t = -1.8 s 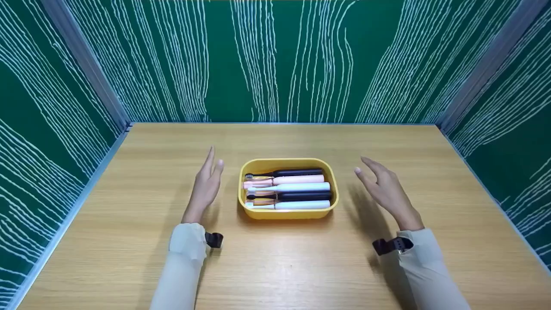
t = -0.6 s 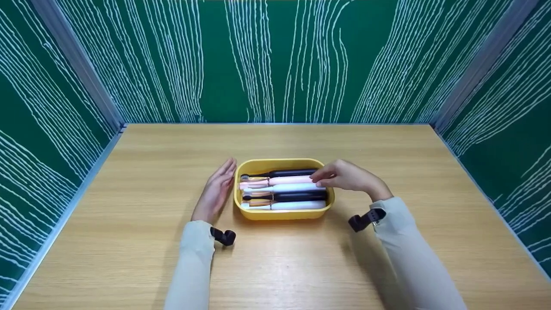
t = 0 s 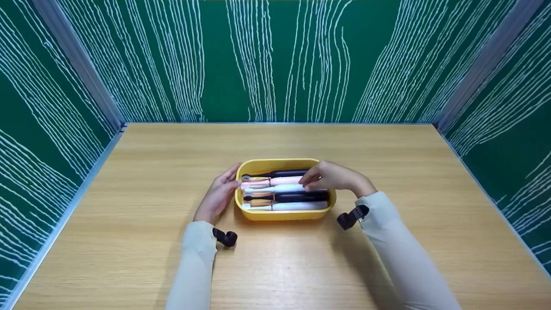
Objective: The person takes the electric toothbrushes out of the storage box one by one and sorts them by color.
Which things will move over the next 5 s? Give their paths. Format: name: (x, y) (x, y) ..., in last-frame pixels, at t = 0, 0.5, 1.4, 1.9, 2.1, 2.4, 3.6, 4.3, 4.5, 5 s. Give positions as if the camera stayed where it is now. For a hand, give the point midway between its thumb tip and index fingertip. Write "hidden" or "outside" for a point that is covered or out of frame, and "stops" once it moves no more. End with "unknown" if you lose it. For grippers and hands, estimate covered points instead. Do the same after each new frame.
right hand: (314, 186) (306, 190) (301, 197) (301, 198) (300, 200) (299, 202) (299, 200) (299, 202) (300, 204) (300, 208)

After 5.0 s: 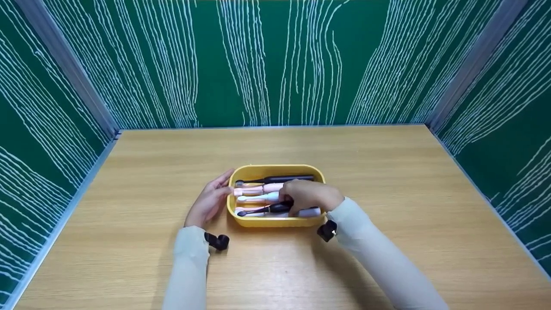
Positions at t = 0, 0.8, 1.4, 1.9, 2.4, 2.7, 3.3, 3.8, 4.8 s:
black electric toothbrush: (282, 207) (282, 207) (283, 203) (283, 202) (284, 194) (287, 189) (292, 179) (299, 168) (317, 151)
right hand: (296, 211) (297, 210) (298, 209) (296, 205) (298, 197) (299, 193) (305, 183) (310, 171) (328, 153)

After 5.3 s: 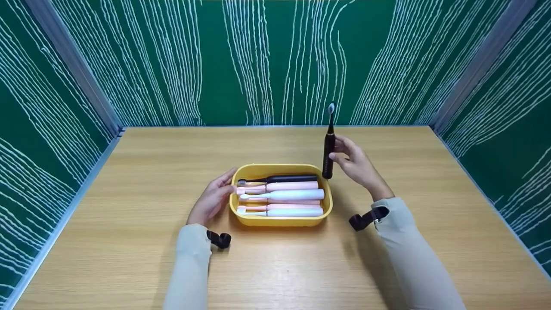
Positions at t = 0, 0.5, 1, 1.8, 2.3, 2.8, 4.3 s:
right hand: (341, 145) (347, 141) (351, 142) (349, 144) (350, 147) (349, 147) (359, 149)

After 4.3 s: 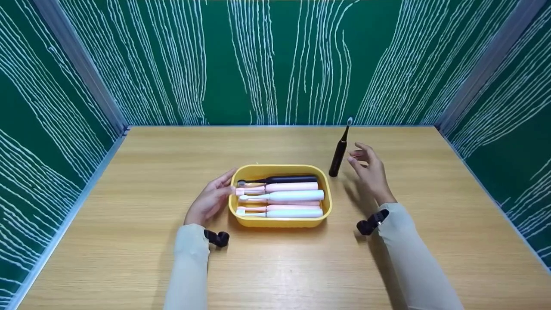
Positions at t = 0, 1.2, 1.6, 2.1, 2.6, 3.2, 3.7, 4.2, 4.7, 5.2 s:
right hand: (363, 149) (367, 149) (360, 149) (350, 149) (336, 149) (319, 157) (307, 173) (301, 189) (301, 195) (300, 199)

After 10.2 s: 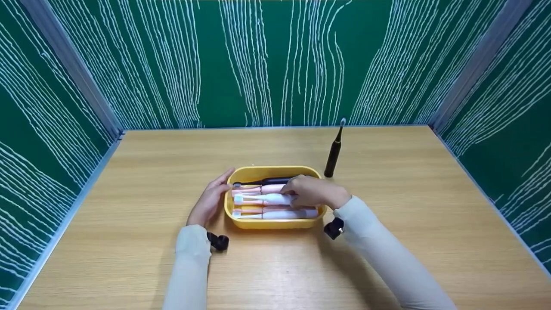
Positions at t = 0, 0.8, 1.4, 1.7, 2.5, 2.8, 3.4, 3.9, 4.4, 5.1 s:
white electric toothbrush: (279, 199) (281, 187) (289, 178) (298, 168) (328, 152) (346, 148) (375, 146) (387, 147) (393, 150) (396, 156)
right hand: (295, 199) (298, 191) (306, 182) (312, 173) (341, 158) (356, 155) (383, 152) (393, 153) (400, 157) (405, 160)

